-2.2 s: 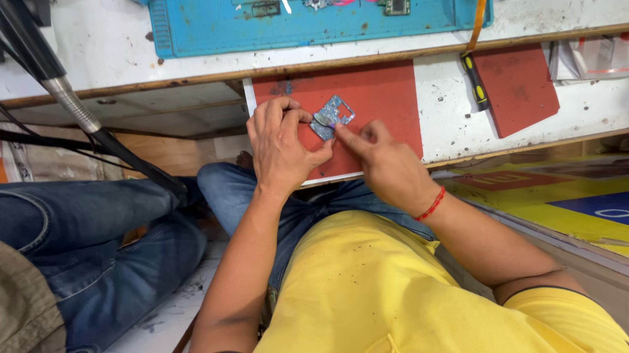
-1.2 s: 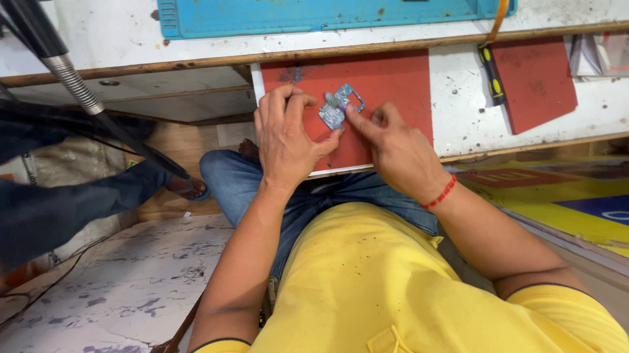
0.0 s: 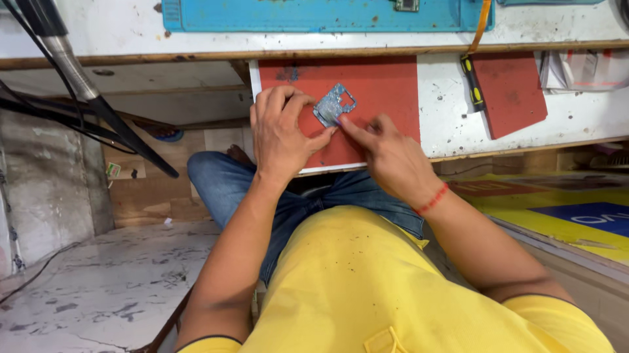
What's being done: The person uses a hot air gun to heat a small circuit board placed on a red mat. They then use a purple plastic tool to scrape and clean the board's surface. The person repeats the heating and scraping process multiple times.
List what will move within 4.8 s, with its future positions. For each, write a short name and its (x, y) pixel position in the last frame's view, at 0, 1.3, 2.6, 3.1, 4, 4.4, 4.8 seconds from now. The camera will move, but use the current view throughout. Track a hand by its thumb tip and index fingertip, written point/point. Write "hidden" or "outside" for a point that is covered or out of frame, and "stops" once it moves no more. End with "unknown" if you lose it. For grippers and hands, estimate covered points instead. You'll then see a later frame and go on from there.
purple toothbrush: (337, 118) (335, 123) (311, 127) (334, 132) (352, 98) (353, 102) (354, 106)
small blue circuit board: (334, 105) (332, 109) (321, 122) (331, 120) (334, 109) (337, 109) (340, 106)
left hand: (327, 133)/(311, 106) (326, 134)/(312, 111) (323, 149)/(307, 113) (322, 144)/(309, 113) (333, 132)/(318, 108) (335, 127)/(322, 104) (340, 129)/(325, 107)
right hand: (368, 147)/(340, 119) (369, 143)/(341, 116) (364, 142)/(324, 129) (361, 143)/(329, 127) (381, 133)/(355, 107) (380, 133)/(358, 103) (377, 138)/(356, 107)

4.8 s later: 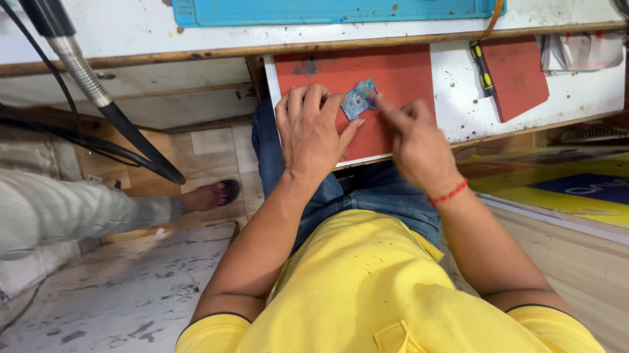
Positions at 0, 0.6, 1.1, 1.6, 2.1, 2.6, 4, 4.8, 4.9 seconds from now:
purple toothbrush: (372, 99) (371, 95) (373, 100) (384, 105) (387, 118) (394, 106) (378, 112) (385, 87) (375, 116)
small blue circuit board: (360, 99) (364, 100) (377, 94) (382, 98) (379, 124) (385, 115) (381, 105) (376, 102) (383, 103)
left hand: (360, 123)/(344, 100) (362, 120)/(349, 96) (369, 118)/(355, 98) (374, 126)/(362, 103) (376, 145)/(359, 126) (379, 143)/(367, 122) (373, 125)/(361, 87) (372, 127)/(359, 86) (372, 126)/(361, 93)
right hand: (396, 132)/(375, 100) (403, 120)/(378, 90) (412, 123)/(383, 93) (415, 131)/(389, 100) (415, 154)/(393, 119) (420, 146)/(399, 114) (415, 138)/(390, 104) (409, 132)/(388, 101) (409, 138)/(385, 109)

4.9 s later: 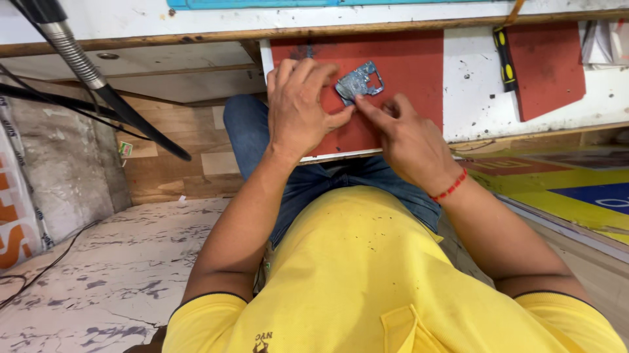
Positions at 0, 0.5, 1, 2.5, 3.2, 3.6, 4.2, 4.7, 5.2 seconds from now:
purple toothbrush: (353, 97) (362, 90) (352, 99) (352, 110) (354, 105) (362, 88) (353, 103) (352, 116) (350, 105)
small blue circuit board: (359, 83) (358, 80) (346, 89) (348, 108) (359, 89) (353, 92) (356, 89) (352, 103) (354, 91)
left hand: (349, 108)/(335, 72) (346, 109)/(334, 82) (332, 117)/(326, 83) (339, 134)/(325, 112) (343, 128)/(331, 108) (346, 122)/(333, 102) (347, 119)/(329, 100) (344, 128)/(326, 103) (344, 120)/(329, 101)
right hand: (388, 122)/(362, 91) (389, 120)/(364, 89) (385, 142)/(358, 100) (380, 147)/(356, 111) (382, 145)/(361, 113) (390, 134)/(367, 96) (382, 134)/(360, 100) (384, 141)/(355, 105) (382, 136)/(353, 104)

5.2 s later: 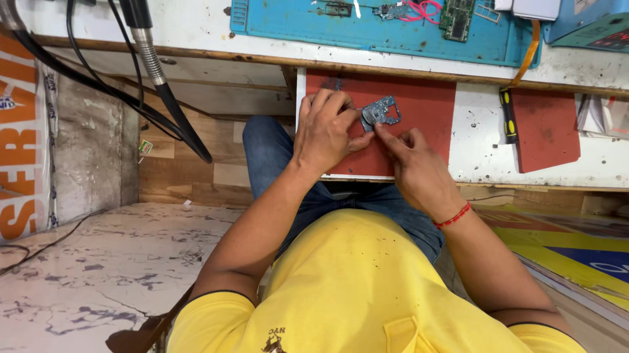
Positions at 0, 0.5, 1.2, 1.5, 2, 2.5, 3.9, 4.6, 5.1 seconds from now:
purple toothbrush: (374, 125) (379, 123) (379, 117) (391, 103) (391, 99) (389, 98) (373, 118) (378, 130) (371, 119)
left hand: (368, 137)/(357, 118) (368, 135)/(356, 118) (369, 133)/(360, 113) (366, 132)/(357, 113) (367, 130)/(358, 112) (368, 128)/(360, 107) (367, 135)/(360, 104) (370, 135)/(366, 104) (364, 129)/(355, 108)
right hand: (399, 155)/(378, 124) (400, 153)/(383, 124) (401, 150)/(384, 118) (411, 143)/(395, 107) (412, 145)/(397, 106) (412, 137)/(396, 104) (400, 148)/(379, 118) (403, 155)/(386, 113) (398, 149)/(382, 112)

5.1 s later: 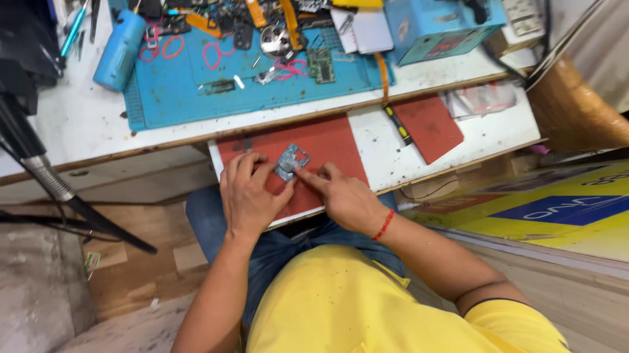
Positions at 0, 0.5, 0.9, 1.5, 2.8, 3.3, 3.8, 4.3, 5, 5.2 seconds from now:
purple toothbrush: (294, 170) (301, 173) (299, 135) (294, 156) (289, 161) (293, 149) (336, 148) (370, 160) (373, 156) (373, 156)
black hot air gun: (14, 126) (14, 126) (14, 126) (14, 126) (14, 126) (14, 126) (14, 126) outside (293, 203) (257, 235)
small blue circuit board: (291, 162) (290, 158) (282, 149) (283, 159) (272, 167) (269, 167) (268, 179) (273, 207) stops
left hand: (290, 181)/(275, 166) (298, 188)/(279, 167) (288, 175)/(271, 161) (287, 175)/(272, 163) (286, 179)/(270, 162) (285, 179)/(271, 164) (286, 186)/(267, 166) (24, 153)/outside (271, 235)/(252, 235) (297, 217)/(276, 184)
right hand: (326, 187)/(301, 161) (325, 194)/(296, 170) (332, 173)/(306, 152) (326, 172)/(299, 152) (321, 174)/(295, 155) (322, 173)/(296, 154) (346, 157)/(340, 142) (367, 170)/(371, 150) (297, 210)/(306, 185) (283, 223)/(279, 199)

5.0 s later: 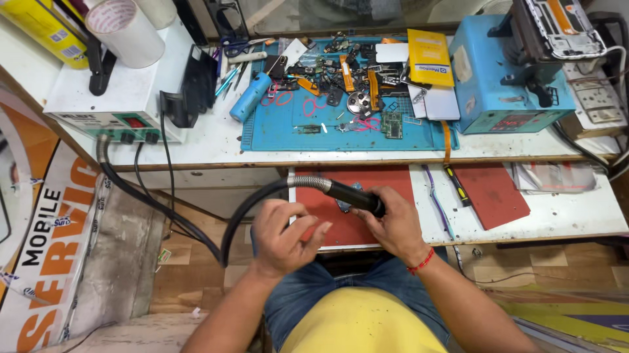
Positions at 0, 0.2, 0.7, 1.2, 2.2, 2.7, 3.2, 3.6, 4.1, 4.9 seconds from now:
black hot air gun: (356, 197) (321, 216) (284, 199) (292, 201) (295, 205) (295, 209) (292, 208) (295, 208) (296, 201) (292, 198)
small blue circuit board: (347, 203) (347, 203) (347, 203) (335, 183) (336, 183) (336, 180) (335, 178) (336, 177) (340, 171) (342, 172)
left hand: (330, 220)/(317, 214) (351, 218)/(339, 187) (304, 188)/(301, 187) (308, 189)/(304, 180) (314, 193)/(309, 182) (316, 196)/(311, 186) (311, 197)/(307, 187) (316, 197)/(311, 188) (315, 192)/(310, 183) (309, 188)/(304, 180)
right hand: (352, 212)/(365, 192) (338, 220)/(340, 197) (375, 180)/(383, 173) (366, 184)/(361, 168) (367, 190)/(355, 165) (369, 189)/(357, 166) (367, 188)/(358, 166) (364, 188)/(357, 166) (363, 186)/(359, 161) (365, 185)/(360, 160)

